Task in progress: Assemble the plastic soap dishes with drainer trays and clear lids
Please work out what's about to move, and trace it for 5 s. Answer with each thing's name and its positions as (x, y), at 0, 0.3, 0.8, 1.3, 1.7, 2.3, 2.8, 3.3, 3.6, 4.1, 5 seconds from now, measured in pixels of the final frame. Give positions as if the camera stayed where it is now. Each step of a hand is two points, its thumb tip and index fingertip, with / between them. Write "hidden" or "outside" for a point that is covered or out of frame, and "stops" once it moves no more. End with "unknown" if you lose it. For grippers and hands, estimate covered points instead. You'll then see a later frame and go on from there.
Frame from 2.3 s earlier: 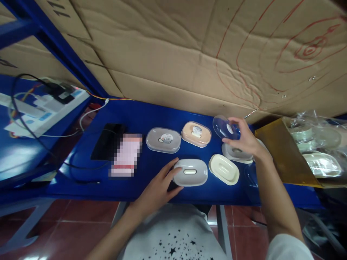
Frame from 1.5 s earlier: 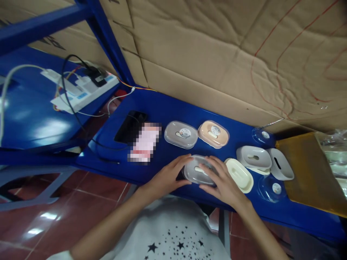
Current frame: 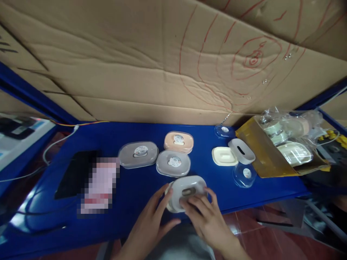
grey slotted drainer tray: (188, 192) (179, 196) (182, 193) (184, 199) (186, 198) (191, 189) (185, 176) (162, 169) stops
clear lid with sticker: (245, 175) (245, 175) (252, 183) (186, 197) (187, 196) (192, 186) (186, 173) (163, 167) stops
grey slotted drainer tray: (242, 151) (242, 151) (242, 151) (242, 151) (242, 151) (242, 151) (242, 151) (240, 153) (216, 171) (202, 183) (183, 198)
cream soap dish base: (224, 156) (224, 156) (224, 156) (224, 156) (224, 156) (224, 156) (223, 156) (211, 173) (206, 179) (189, 184) hidden
left hand: (175, 216)/(173, 191) (167, 213)/(174, 196) (170, 208)/(178, 192) (175, 214)/(173, 184) (177, 215)/(177, 186) (176, 206)/(173, 182) (184, 199)/(187, 184) (203, 208)/(209, 193) (203, 200)/(205, 183) (192, 199)/(193, 192) (174, 221)/(175, 215)
right hand: (189, 215)/(177, 207) (197, 204)/(188, 198) (244, 190)/(255, 186) (189, 217)/(182, 201) (191, 217)/(185, 200) (198, 204)/(190, 191) (208, 175)/(208, 158) (236, 163)/(239, 155) (228, 188)/(221, 178) (213, 202)/(202, 194) (201, 216)/(195, 207)

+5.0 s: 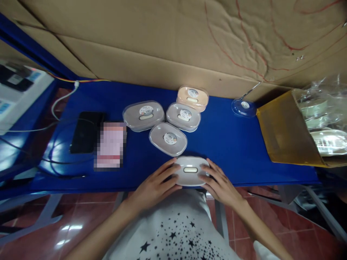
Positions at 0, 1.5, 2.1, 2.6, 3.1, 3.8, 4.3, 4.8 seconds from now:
grey slotted drainer tray: (183, 118) (183, 118) (183, 118) (183, 118) (183, 118) (183, 118) (184, 119) (188, 142)
clear lid with sticker: (184, 116) (184, 116) (184, 116) (184, 116) (184, 116) (184, 116) (184, 117) (196, 132)
grey slotted drainer tray: (168, 139) (168, 139) (168, 139) (170, 141) (185, 162) (214, 147) (258, 143) (258, 143)
clear lid with sticker: (169, 138) (169, 138) (169, 138) (170, 139) (200, 146) (236, 122) stops
cream soap dish base: hidden hidden hidden hidden hidden (197, 165) (210, 166) (215, 193)
grey slotted drainer tray: (190, 170) (203, 174) (203, 166) (233, 136) (251, 117) stops
clear lid with sticker: (244, 108) (203, 172) (202, 164) (234, 133) (253, 114) stops
left hand: (179, 186)/(180, 182) (191, 184)/(197, 172) (194, 179)/(196, 172) (171, 160)/(176, 150) (179, 173)/(184, 158) (190, 173)/(194, 165) (180, 137)/(190, 124) (185, 152)/(189, 141)
right hand: (204, 186)/(199, 177) (208, 189)/(204, 179) (209, 183)/(206, 172) (231, 154)/(240, 138) (203, 158)/(202, 144) (213, 159)/(212, 148) (203, 160)/(199, 148) (198, 141)/(199, 125)

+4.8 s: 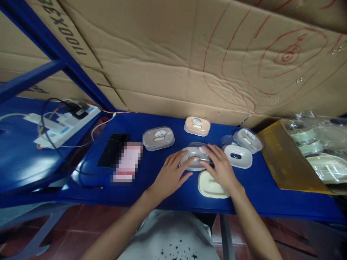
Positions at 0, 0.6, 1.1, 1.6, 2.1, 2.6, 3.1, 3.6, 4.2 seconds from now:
grey slotted drainer tray: (192, 160) (196, 153) (192, 143) (197, 151) stops
clear lid with sticker: (200, 152) (230, 139) stops
cream soap dish base: hidden (190, 163) (187, 167) (197, 173) stops
grey slotted drainer tray: (158, 139) (158, 139) (158, 139) (158, 139) (158, 139) (158, 139) (158, 139) (163, 144) (169, 151)
peach slotted drainer tray: (197, 126) (197, 126) (197, 126) (197, 126) (199, 132) (199, 132) (182, 122) stops
clear lid with sticker: (197, 123) (197, 123) (197, 123) (198, 125) (210, 126) (222, 130) (214, 129) stops
left hand: (190, 170)/(193, 160) (190, 171)/(196, 163) (190, 186)/(192, 176) (198, 195)/(200, 184) (190, 145)/(196, 139) (196, 134)/(198, 133) (172, 132)/(176, 128) (167, 149)/(168, 133) (161, 137)/(160, 127)
right hand: (202, 161)/(202, 147) (198, 162)/(195, 154) (193, 136)/(190, 130) (198, 135)/(199, 123) (209, 128)/(207, 122) (229, 130)/(229, 127) (194, 146)/(189, 141) (185, 151)/(179, 143) (173, 160)/(170, 151)

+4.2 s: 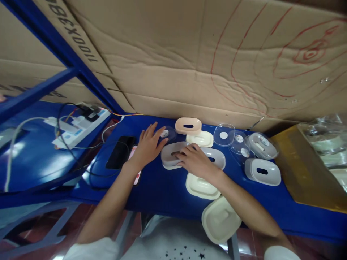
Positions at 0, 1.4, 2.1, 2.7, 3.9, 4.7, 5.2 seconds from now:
cream soap dish base: (203, 186) (199, 176) (196, 173) (184, 188) hidden hidden hidden
cream soap dish base: (221, 219) (222, 164) stops
grey slotted drainer tray: (175, 155) (194, 149) (194, 149) (193, 175) (189, 184) (194, 184) (193, 184)
clear lid with sticker: (165, 135) (163, 136) (163, 136) (163, 136) (166, 134) (193, 181) (193, 181)
left hand: (167, 140)/(166, 130) (201, 194)/(208, 185) (190, 195)/(195, 189) (181, 195)/(188, 188) (168, 143)/(166, 125) (190, 199)/(198, 181) (187, 194)/(195, 179)
right hand: (178, 164)/(176, 155) (224, 172)/(223, 159) (217, 187)/(207, 174) (204, 195)/(192, 188) (200, 189)/(192, 184) (202, 198)/(200, 183) (206, 195)/(202, 179)

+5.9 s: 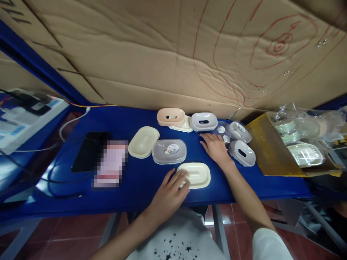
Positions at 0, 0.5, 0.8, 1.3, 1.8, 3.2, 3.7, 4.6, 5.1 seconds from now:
grey slotted drainer tray: (204, 121) (204, 121) (204, 121) (204, 121) (220, 136) (200, 187) (183, 181) (190, 176) (191, 176)
cream soap dish base: (194, 176) (192, 176) (191, 183) (188, 187) (189, 184) (177, 180) hidden hidden hidden
clear lid with sticker: (205, 134) (210, 154) (204, 156) (210, 159) (211, 158) (211, 158) (211, 158) (196, 172) (190, 175)
left hand: (188, 188)/(190, 184) (185, 188)/(188, 187) (180, 195)/(185, 193) (179, 198)/(180, 197) (181, 199)/(182, 197) (177, 197)/(178, 191) (176, 198)/(181, 186) (183, 190)/(183, 172) (184, 192)/(185, 172)
right hand: (203, 140)/(201, 135) (227, 156)/(224, 154) (220, 165)/(226, 152) (211, 165)/(210, 156) (222, 150)/(221, 150) (212, 202)/(209, 196) (194, 198)/(187, 189) (205, 186)/(206, 169) (196, 192)/(194, 177)

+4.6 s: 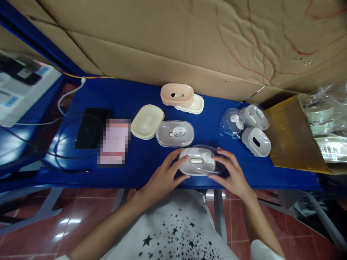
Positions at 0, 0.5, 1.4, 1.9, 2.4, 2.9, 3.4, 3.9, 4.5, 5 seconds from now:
grey slotted drainer tray: (196, 162) (197, 162) (214, 131) stops
clear lid with sticker: (233, 121) (233, 121) (233, 121) (233, 121) (233, 121) (233, 121) (233, 121) (233, 121) (232, 107) (223, 115)
cream soap dish base: (147, 121) (147, 121) (141, 119) (181, 169) hidden hidden hidden hidden hidden hidden
peach slotted drainer tray: (177, 95) (177, 95) (175, 96) (195, 154) (184, 165) stops
clear lid with sticker: (203, 158) (197, 161) (215, 129) stops
left hand: (188, 174)/(189, 157) (189, 176)/(191, 158) (146, 139)/(147, 135) (171, 181)/(178, 177) (175, 180)/(179, 167) (174, 180)/(179, 168) (174, 179)/(175, 166) (174, 178)/(177, 167) (176, 174)/(180, 165) (175, 182)/(178, 163)
right hand: (211, 172)/(213, 156) (201, 177)/(200, 162) (180, 105)/(180, 95) (210, 170)/(204, 164) (199, 178)/(189, 172) (202, 173)/(192, 166) (194, 116)/(190, 101) (192, 117)/(189, 103) (222, 109)/(233, 104) (220, 137)/(227, 113)

